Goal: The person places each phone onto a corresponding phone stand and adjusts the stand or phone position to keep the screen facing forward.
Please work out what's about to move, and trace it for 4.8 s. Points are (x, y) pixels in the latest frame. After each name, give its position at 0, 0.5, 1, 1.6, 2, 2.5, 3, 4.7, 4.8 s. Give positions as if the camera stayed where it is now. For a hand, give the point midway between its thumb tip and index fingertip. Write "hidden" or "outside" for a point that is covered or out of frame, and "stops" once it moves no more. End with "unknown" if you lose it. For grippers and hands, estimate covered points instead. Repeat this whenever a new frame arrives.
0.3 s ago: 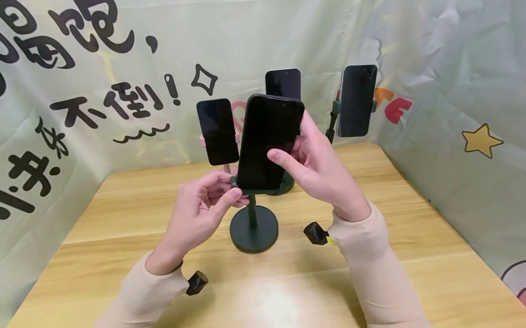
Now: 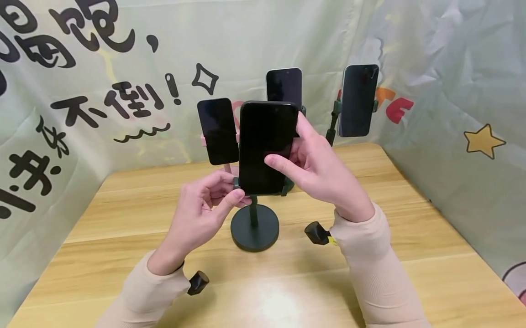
black smartphone: (267, 148) (259, 147) (256, 168) (260, 174) (259, 177) (258, 178) (258, 178) (250, 181) (245, 183)
dark green phone stand with round base: (254, 220) (251, 222) (251, 224) (251, 223) (251, 224) (251, 225) (250, 223) (248, 229) (244, 230)
right hand: (271, 139) (272, 110) (265, 137) (268, 149) (268, 154) (267, 154) (281, 143) (259, 203) (259, 205)

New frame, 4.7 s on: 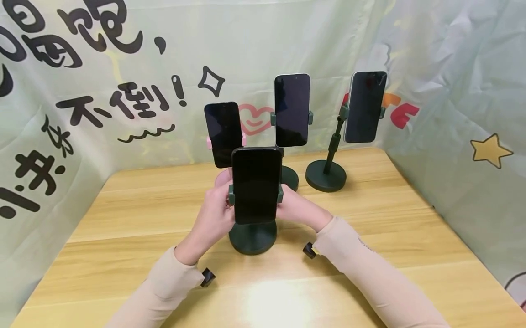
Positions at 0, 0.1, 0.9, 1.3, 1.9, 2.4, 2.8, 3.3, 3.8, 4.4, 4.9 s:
black smartphone: (256, 185) (250, 187) (210, 187) (185, 177) (169, 166) (162, 159) (156, 154) (147, 149) (136, 146) stops
dark green phone stand with round base: (253, 232) (249, 233) (217, 233) (201, 224) (189, 213) (183, 207) (178, 203) (172, 196) (162, 193) (164, 193) (172, 193)
left hand: (251, 197) (246, 199) (204, 203) (178, 197) (163, 187) (157, 180) (151, 177) (145, 173) (134, 173) (142, 174) unknown
right hand: (264, 206) (264, 208) (226, 212) (205, 210) (187, 199) (182, 193) (178, 190) (187, 194) (203, 197) (234, 202) unknown

